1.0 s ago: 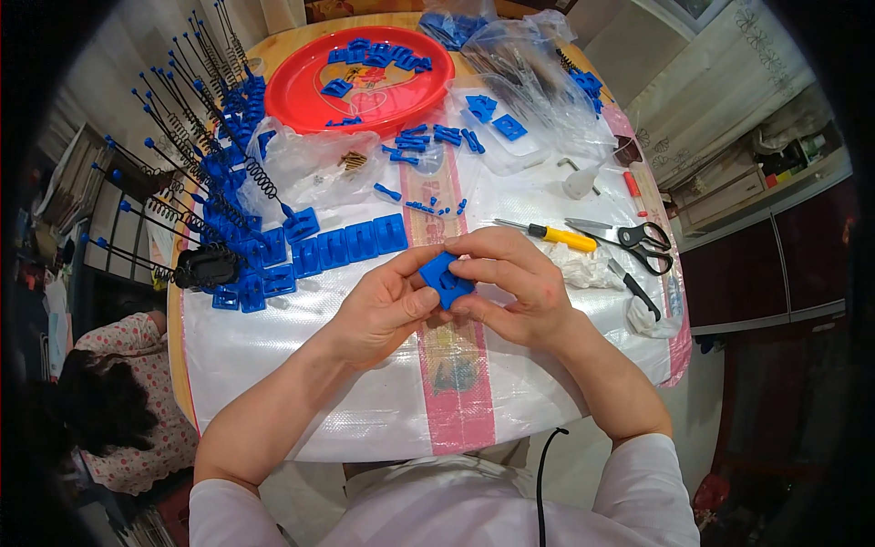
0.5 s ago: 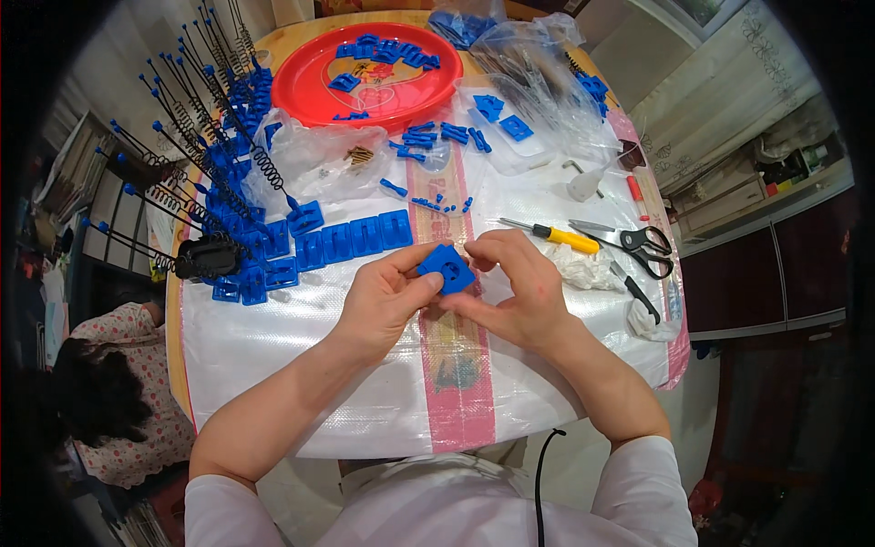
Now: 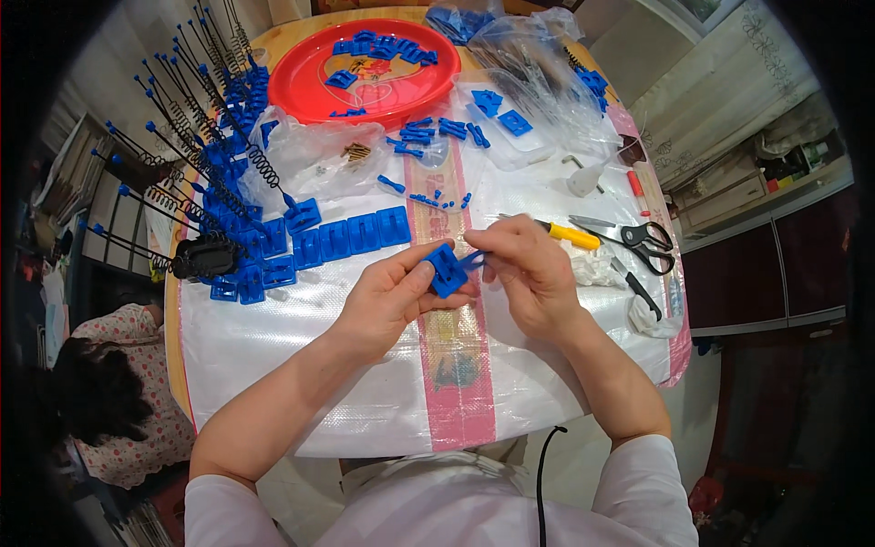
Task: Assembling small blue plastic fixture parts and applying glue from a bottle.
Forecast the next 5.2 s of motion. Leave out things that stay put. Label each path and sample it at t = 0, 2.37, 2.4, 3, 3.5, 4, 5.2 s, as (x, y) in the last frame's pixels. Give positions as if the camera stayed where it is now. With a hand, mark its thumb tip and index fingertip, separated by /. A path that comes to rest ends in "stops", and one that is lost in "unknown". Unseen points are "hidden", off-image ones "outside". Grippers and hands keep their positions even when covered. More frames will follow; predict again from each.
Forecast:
blue plastic plate with round hole: (472, 260) (455, 263) (455, 263) (455, 264) (455, 264) (456, 266) (450, 275)
right hand: (489, 265)/(480, 241) (468, 285)/(468, 238) (468, 285)/(468, 239) (465, 291)/(464, 244) (466, 288)/(465, 242) (465, 290)/(466, 246) (462, 296)/(458, 256)

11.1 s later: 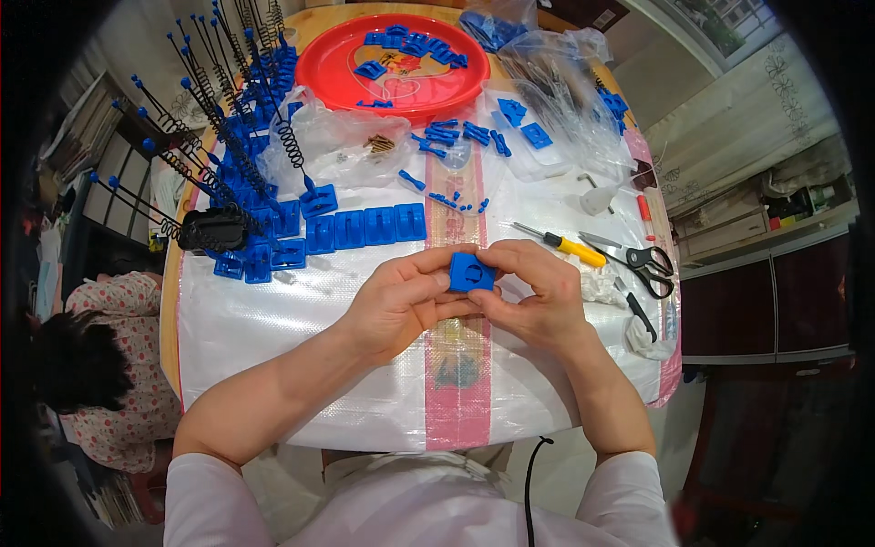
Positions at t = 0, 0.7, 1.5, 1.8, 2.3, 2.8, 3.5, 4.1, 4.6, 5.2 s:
blue plastic plate with round hole: (473, 272) (465, 276) (458, 282) (456, 280) (454, 281) (470, 279) stops
blue slotted plastic base block: (472, 276) (466, 280) (459, 286) (457, 284) (454, 284) (470, 282) stops
left hand: (453, 274)/(479, 252) (454, 288)/(474, 255) (450, 282)/(464, 261) (450, 279)/(464, 262) (449, 279)/(467, 261) (466, 305)/(468, 253) stops
right hand: (478, 293)/(484, 252) (472, 297)/(473, 258) (468, 302)/(465, 264) (465, 302)/(461, 259) (466, 308)/(466, 260) (483, 296)/(485, 261) (488, 298)/(490, 253) (489, 297)/(488, 257) stops

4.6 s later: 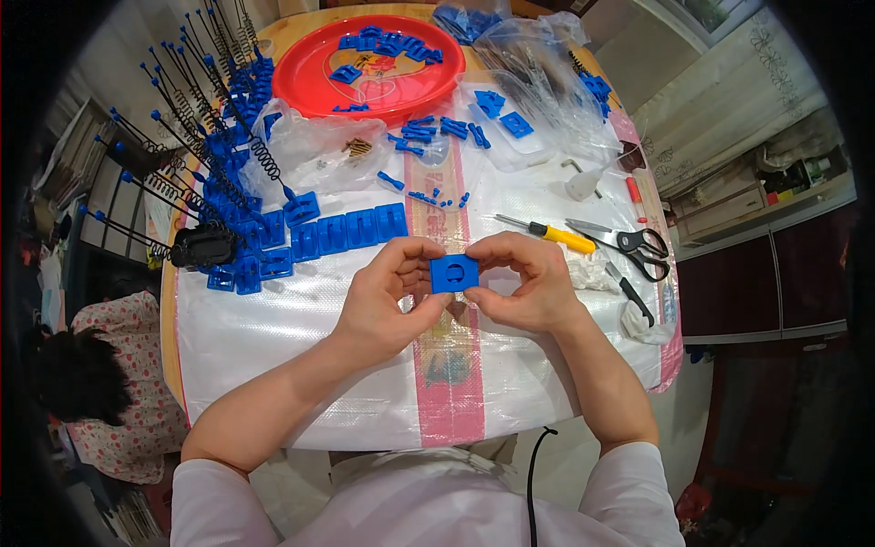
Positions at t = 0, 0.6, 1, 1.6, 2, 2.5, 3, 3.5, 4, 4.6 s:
blue plastic plate with round hole: (454, 272) (454, 273) (450, 272) (451, 273) (452, 270) (453, 273) (451, 274) (453, 272) (483, 228) (447, 256)
left hand: (448, 295)/(443, 251) (449, 296)/(444, 252) (445, 296)/(437, 250) (446, 297)/(441, 251) (448, 291)/(441, 250) (451, 293)/(443, 252) (448, 294)/(441, 252) (446, 295)/(438, 253) (428, 287)/(430, 248) (429, 271)/(433, 262)
right hand: (474, 293)/(470, 252) (470, 295)/(468, 253) (468, 297)/(468, 244) (470, 295)/(469, 247) (472, 301)/(468, 233) (473, 297)/(464, 240) (468, 298)/(463, 246) (470, 292)/(465, 252) (484, 248)/(493, 215) (465, 260)/(458, 271)

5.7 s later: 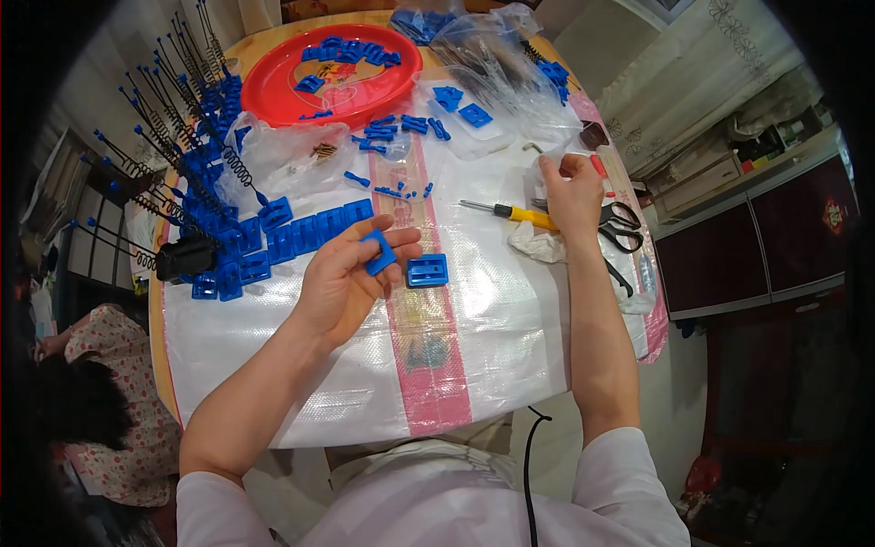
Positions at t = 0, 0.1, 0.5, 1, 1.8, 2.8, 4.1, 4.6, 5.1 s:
blue plastic plate with round hole: (377, 252) (379, 251) (380, 246) (393, 253) (409, 245) (409, 253) (381, 223) (396, 244) (400, 248)
white glue bottle with long nozzle: (544, 172) (547, 172) (532, 160) (456, 232) (463, 229) (554, 168) (590, 204) (577, 223) (577, 229)
blue slotted plastic base block: (358, 213) (358, 213) (358, 213) (358, 213) (358, 213) (358, 213) (347, 197) stops
left hand: (377, 239)/(387, 215) (381, 242)/(391, 216) (370, 232)/(393, 216) (374, 229)/(413, 222) (384, 244)/(418, 224) (384, 248)/(424, 239) (361, 219)/(392, 209) (366, 237)/(413, 237) (373, 243)/(416, 242)
right hand: (545, 158)/(560, 161) (549, 157)/(562, 161) (528, 149)/(532, 149) (452, 230)/(449, 214) (459, 235)/(454, 212) (554, 172)/(546, 161) (592, 209)/(591, 195) (579, 234)/(583, 213) (579, 236)/(584, 220)

